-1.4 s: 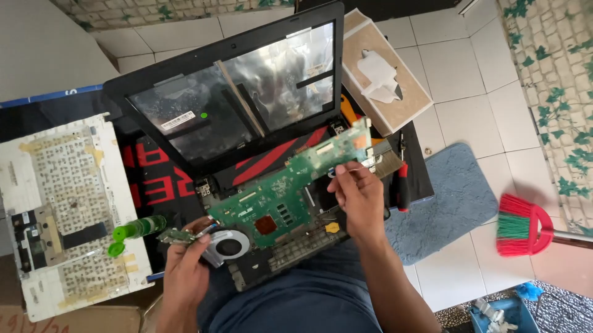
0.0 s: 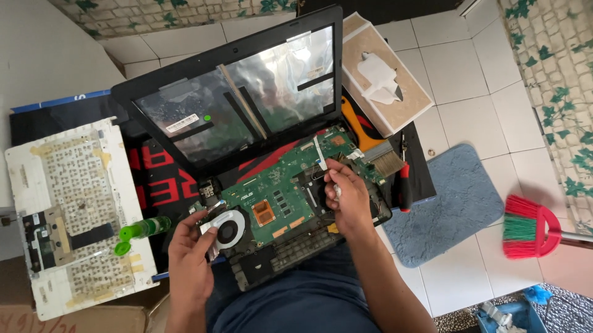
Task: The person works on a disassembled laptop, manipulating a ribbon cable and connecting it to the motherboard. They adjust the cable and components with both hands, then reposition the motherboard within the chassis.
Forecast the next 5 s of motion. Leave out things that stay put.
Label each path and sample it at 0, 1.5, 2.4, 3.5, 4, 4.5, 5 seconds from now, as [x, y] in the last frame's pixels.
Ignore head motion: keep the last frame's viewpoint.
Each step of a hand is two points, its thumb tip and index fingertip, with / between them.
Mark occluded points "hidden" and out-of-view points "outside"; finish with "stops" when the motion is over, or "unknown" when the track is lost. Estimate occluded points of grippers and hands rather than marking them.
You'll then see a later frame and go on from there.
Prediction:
green laptop motherboard with cooling fan: [283, 191] [263, 163] stops
left hand: [212, 232]/[205, 212] [152, 188]/[195, 197] [188, 197]/[190, 203] [197, 203]/[173, 195] [207, 206]/[167, 188] stops
right hand: [334, 174]/[328, 162] [342, 128]/[362, 139] [331, 121]/[339, 115] [322, 172]/[321, 167] [320, 158]/[321, 158] [311, 152]/[312, 149] [309, 152]/[313, 151]

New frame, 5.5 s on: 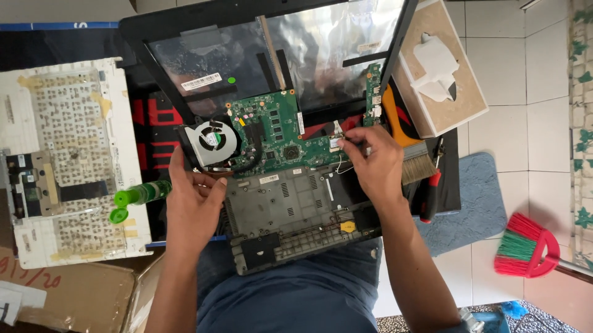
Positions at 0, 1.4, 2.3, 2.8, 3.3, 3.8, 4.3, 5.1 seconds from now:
thin white antenna cable: [340, 169] [339, 168] [348, 166] stops
left hand: [219, 183]/[176, 152] [317, 184]/[315, 174] [338, 153]/[337, 147] [335, 143]/[336, 143] [336, 134]/[340, 134] [343, 134]/[344, 138] [340, 139]/[338, 140] [334, 135]/[337, 130]
right hand: [339, 140]/[347, 136] [350, 156]/[347, 149] [351, 142]/[354, 144] [352, 137]/[348, 128] [356, 130]/[352, 128] [347, 136]/[353, 135] [346, 133]/[351, 133] [352, 147]/[353, 128]

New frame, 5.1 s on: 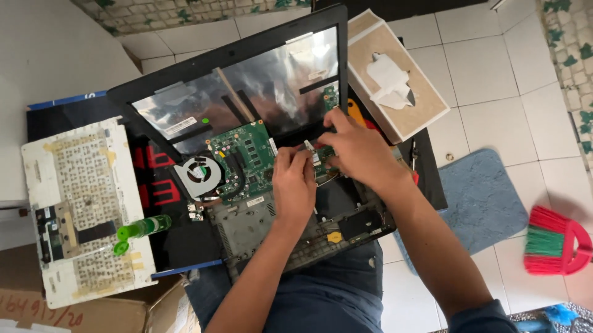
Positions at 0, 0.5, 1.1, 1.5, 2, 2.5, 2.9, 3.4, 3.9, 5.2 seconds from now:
green laptop motherboard with cooling fan: [263, 167] [260, 167] [261, 174] [260, 174] [261, 178] stops
thin white antenna cable: [326, 181] [326, 180] [325, 183] [325, 182] [325, 184] [323, 186] [321, 195] hidden hidden [316, 200]
left hand: [307, 157]/[309, 153] [313, 158]/[314, 157] [318, 167]/[318, 164] [320, 167]/[318, 165] [321, 171]/[319, 167] [316, 176]/[314, 167] [320, 178]/[314, 176] [321, 176]/[313, 172] [320, 176]/[314, 170] [298, 184]/[313, 173]
right hand: [329, 165]/[327, 148] [325, 162]/[330, 148] [330, 164]/[327, 152] [327, 169]/[323, 165] [324, 164]/[325, 169] [322, 169]/[331, 172] [319, 175]/[324, 173] [317, 194]/[321, 188] [320, 191]/[323, 189] [315, 191]/[317, 188]

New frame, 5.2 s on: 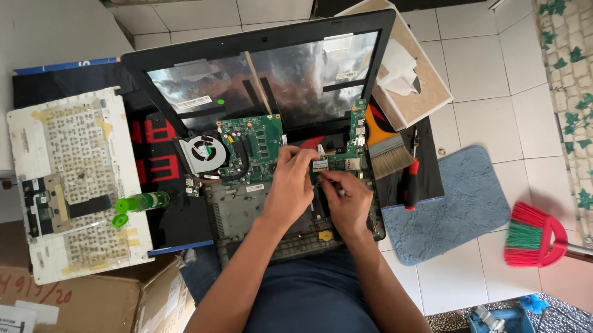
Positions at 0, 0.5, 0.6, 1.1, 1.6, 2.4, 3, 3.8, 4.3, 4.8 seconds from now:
left hand: [303, 167]/[320, 156] [322, 171]/[321, 171] [321, 173]/[321, 171] [313, 164]/[321, 159] [314, 160]/[321, 154] [314, 159]/[323, 156] [314, 160]/[323, 157] [311, 162]/[318, 149] [311, 165]/[315, 149] [314, 164]/[317, 154]
right hand: [320, 175]/[322, 172] [324, 182]/[325, 178] [322, 182]/[327, 179] [331, 170]/[330, 163] [332, 169]/[327, 161] [329, 175]/[324, 162] [328, 176]/[323, 164] [325, 180]/[321, 160] [327, 185]/[320, 163] [323, 182]/[320, 162]

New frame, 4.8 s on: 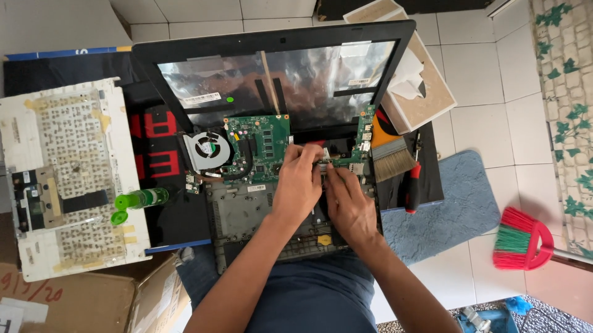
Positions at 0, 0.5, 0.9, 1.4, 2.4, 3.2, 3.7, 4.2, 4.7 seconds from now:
thin white antenna cable: hidden hidden [330, 187] [330, 185] [339, 181] stops
left hand: [319, 164]/[323, 154] [325, 164]/[329, 164] [329, 166]/[327, 164] [328, 164]/[326, 161] [331, 159]/[335, 161] [327, 159]/[324, 155] [334, 163]/[331, 169] stops
right hand: [327, 182]/[326, 162] [329, 186]/[326, 165] [339, 186]/[332, 163] [343, 179]/[342, 163] [351, 149]/[362, 138] [354, 147]/[363, 142] [356, 147]/[362, 146] stops

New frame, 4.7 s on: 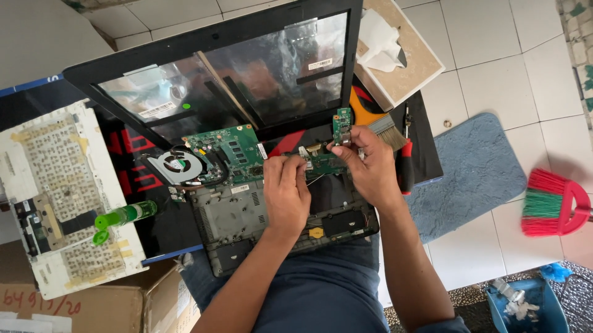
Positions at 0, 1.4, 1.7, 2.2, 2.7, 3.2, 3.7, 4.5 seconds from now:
left hand: [302, 161]/[306, 165] [301, 161]/[305, 162] [299, 168]/[311, 160] [301, 159]/[302, 157] [298, 159]/[303, 159] [301, 159]/[305, 161] [303, 160]/[302, 160] [298, 157]/[301, 152]
right hand: [331, 146]/[333, 141] [331, 147]/[332, 141] [331, 146]/[335, 141] [332, 147]/[334, 141] [333, 147]/[336, 143] [333, 148]/[337, 142] [333, 149]/[336, 142] [342, 160]/[342, 164]

